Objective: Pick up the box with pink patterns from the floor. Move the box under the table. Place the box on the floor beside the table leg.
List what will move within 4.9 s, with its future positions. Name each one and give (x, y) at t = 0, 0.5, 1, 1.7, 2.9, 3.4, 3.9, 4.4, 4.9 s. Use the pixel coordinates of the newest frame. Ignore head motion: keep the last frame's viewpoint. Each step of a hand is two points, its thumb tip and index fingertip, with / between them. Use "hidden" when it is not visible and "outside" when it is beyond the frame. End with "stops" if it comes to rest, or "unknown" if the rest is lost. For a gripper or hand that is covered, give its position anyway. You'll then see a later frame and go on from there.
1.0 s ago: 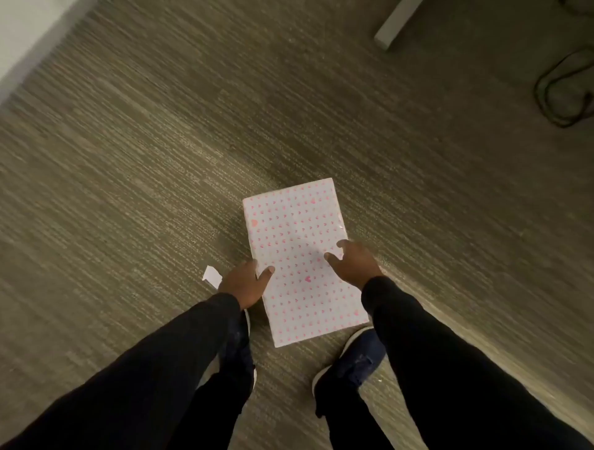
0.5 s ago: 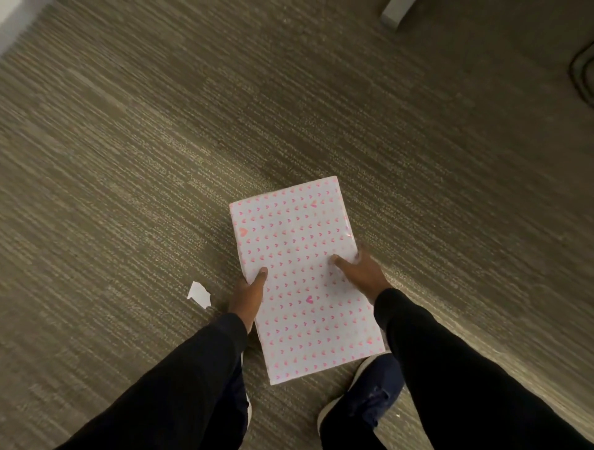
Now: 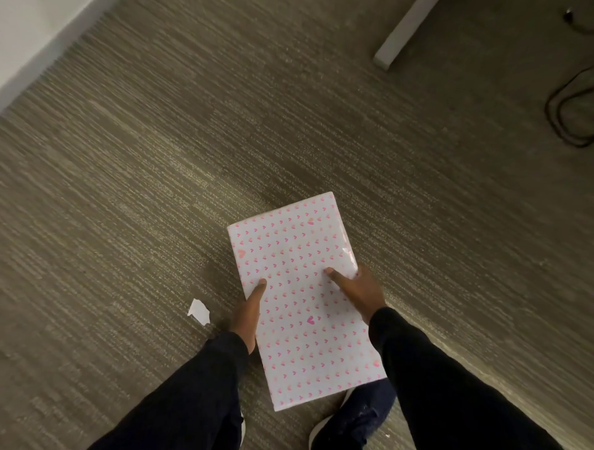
white box with pink heart pattern: (305, 300) (364, 261) (526, 49) (423, 69) (487, 46) (501, 48) (502, 37) (498, 25) (490, 20)
left hand: (269, 281)/(272, 289) (291, 221)/(294, 244) outside/(368, 87) (377, 32)/(372, 76) (470, 39)/(448, 39) (493, 61)/(461, 34) (464, 94)/(485, 48) (454, 69)/(474, 40) (448, 56)/(466, 31)
right hand: (328, 265)/(346, 265) (424, 193)/(436, 203) outside (452, 15)/(466, 44) (519, 16)/(525, 29) (525, 27)/(539, 35) (516, 30)/(543, 16) (514, 27)/(540, 13) (505, 26)/(532, 14)

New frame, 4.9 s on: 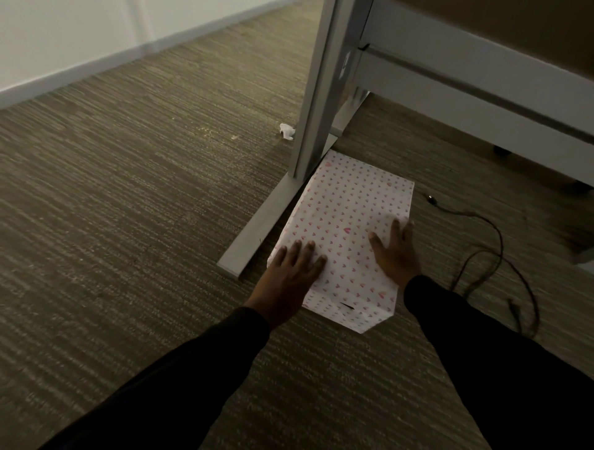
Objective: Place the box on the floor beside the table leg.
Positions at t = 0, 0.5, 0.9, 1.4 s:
white box with pink heart pattern: (347, 237) (336, 226) stops
left hand: (305, 278)/(321, 247) (299, 267)/(311, 235) (298, 254)/(311, 224) (299, 291)/(303, 235)
right hand: (369, 235)/(396, 219) (342, 231)/(372, 215) (326, 253)/(356, 230) (311, 289)/(338, 236)

